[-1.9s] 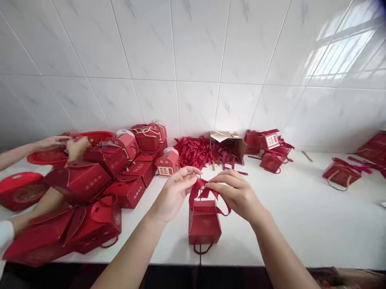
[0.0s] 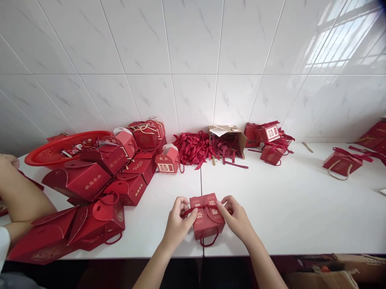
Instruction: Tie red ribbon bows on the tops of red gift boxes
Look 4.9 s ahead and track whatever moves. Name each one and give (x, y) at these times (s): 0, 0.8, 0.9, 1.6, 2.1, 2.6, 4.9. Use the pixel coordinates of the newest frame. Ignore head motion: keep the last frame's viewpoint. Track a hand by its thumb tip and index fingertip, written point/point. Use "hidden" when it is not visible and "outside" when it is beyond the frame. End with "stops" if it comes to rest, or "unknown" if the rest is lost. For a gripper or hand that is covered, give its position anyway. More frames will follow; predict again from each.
red gift box with double-happiness label: (207, 216) (209, 222) (209, 219) (207, 222) (204, 218) (203, 220) (290, 165)
red satin ribbon: (204, 207) (208, 211) (210, 208) (208, 205) (203, 208) (204, 209) (294, 157)
left hand: (195, 208)/(189, 207) (196, 220)/(196, 230) (199, 210)/(197, 224) (200, 212)/(213, 206) (189, 205)/(192, 209) (194, 205)/(189, 214) unknown
right hand: (218, 202)/(221, 206) (229, 200)/(231, 209) (227, 199)/(228, 208) (212, 212)/(212, 211) (221, 213)/(222, 215) (224, 209)/(229, 210) (194, 172)/(195, 167)

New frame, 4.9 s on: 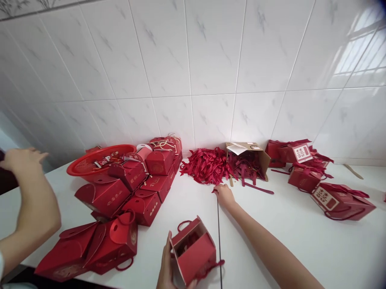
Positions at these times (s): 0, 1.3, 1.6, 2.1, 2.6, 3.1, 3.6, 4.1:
red gift box with double-happiness label: hidden (207, 243) (210, 243) (212, 243) (214, 248) (212, 247) (214, 247) (208, 248)
red satin ribbon: (215, 191) (237, 234) (245, 229) (250, 229) (251, 228) (237, 236) (219, 227) (210, 232)
right hand: (212, 191)/(212, 186) (233, 227)/(231, 226) (231, 225)/(230, 225) (226, 226)/(225, 225) (227, 227)/(224, 218) (252, 230)/(243, 234) (213, 216)/(212, 226) (205, 230)/(209, 243)

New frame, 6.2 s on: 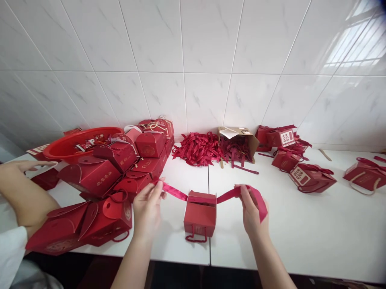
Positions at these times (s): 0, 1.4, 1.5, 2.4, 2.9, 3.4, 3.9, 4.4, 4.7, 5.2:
red gift box with double-happiness label: (200, 215) (205, 215) (205, 218) (201, 225) (201, 225) (201, 217) (200, 219) (203, 222) (203, 221) (204, 219)
red satin ribbon: (202, 202) (206, 198) (206, 199) (198, 186) (202, 182) (201, 207) (199, 207) (201, 208) (202, 208) (204, 210)
left hand: (163, 183)/(161, 181) (179, 154)/(182, 157) (180, 155)/(183, 159) (194, 176)/(191, 174) (191, 181)/(188, 174) (151, 220)/(156, 222) (189, 209)/(189, 201) (196, 212)/(196, 202) (197, 212)/(194, 201) (196, 216)/(185, 206)
right hand: (240, 188)/(236, 188) (248, 160)/(240, 164) (247, 158)/(239, 165) (213, 183)/(199, 184) (225, 184)/(214, 177) (258, 211)/(260, 221) (210, 219)/(205, 194) (210, 225)/(197, 200) (209, 226)/(197, 202) (214, 212)/(219, 208)

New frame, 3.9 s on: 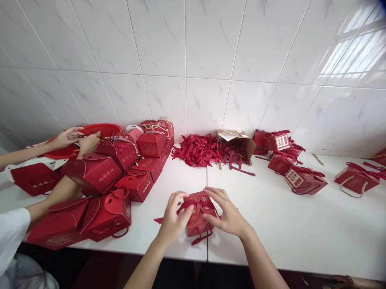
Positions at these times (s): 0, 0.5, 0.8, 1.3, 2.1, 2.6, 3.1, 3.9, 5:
red gift box with double-happiness label: (199, 215) (201, 217) (202, 217) (203, 215) (204, 225) (207, 220) (209, 224) (211, 223) (206, 220)
red satin ribbon: (198, 204) (200, 205) (201, 204) (203, 207) (202, 219) (205, 215) (208, 216) (209, 215) (206, 216)
left hand: (189, 205)/(189, 198) (195, 208)/(196, 199) (196, 208)/(194, 198) (195, 212)/(184, 203) (188, 234)/(187, 241) (201, 218)/(209, 213) (200, 225)/(210, 219) (202, 215)/(206, 220) (187, 206)/(188, 213)
right hand: (208, 215)/(204, 192) (208, 221)/(197, 196) (207, 221)/(197, 198) (212, 209)/(217, 206) (223, 217)/(218, 220) (213, 214)/(209, 220) (213, 224)/(211, 226) (217, 222)/(216, 223) (228, 220)/(231, 226)

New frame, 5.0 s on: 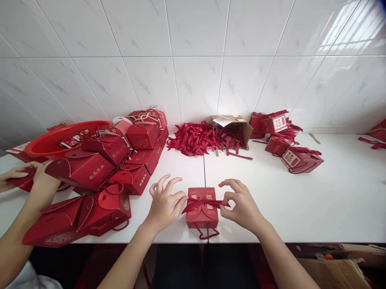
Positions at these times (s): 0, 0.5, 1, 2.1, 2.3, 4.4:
red gift box with double-happiness label: (201, 208) (212, 206) (282, 159) stops
red satin ribbon: (202, 203) (211, 197) hidden hidden hidden (292, 144)
red gift box with gold emblem and red cord: (107, 210) (107, 210) (107, 210) (100, 216) (101, 216) (235, 154)
left hand: (183, 196)/(184, 202) (172, 205)/(163, 193) (94, 218)/(47, 229) (61, 224)/(55, 221) (60, 223)/(56, 222) (89, 155)/(70, 152)
right hand: (225, 205)/(227, 210) (217, 224)/(221, 181) (252, 190)/(280, 181) (248, 196)/(261, 189) (248, 196)/(260, 189) (251, 195)/(253, 190)

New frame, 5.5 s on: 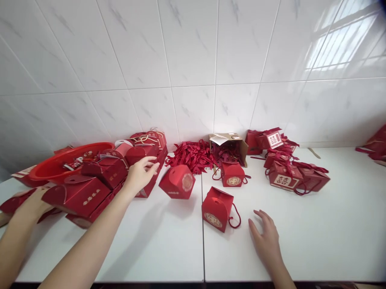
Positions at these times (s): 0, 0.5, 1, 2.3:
red gift box with gold lettering: (177, 181) (202, 176) stops
red gift box with gold lettering and cream cord: (147, 183) (143, 180) (145, 181) (180, 191)
left hand: (157, 164)/(157, 160) (144, 182)/(134, 182) (152, 183)/(134, 178) (179, 185)/(172, 176)

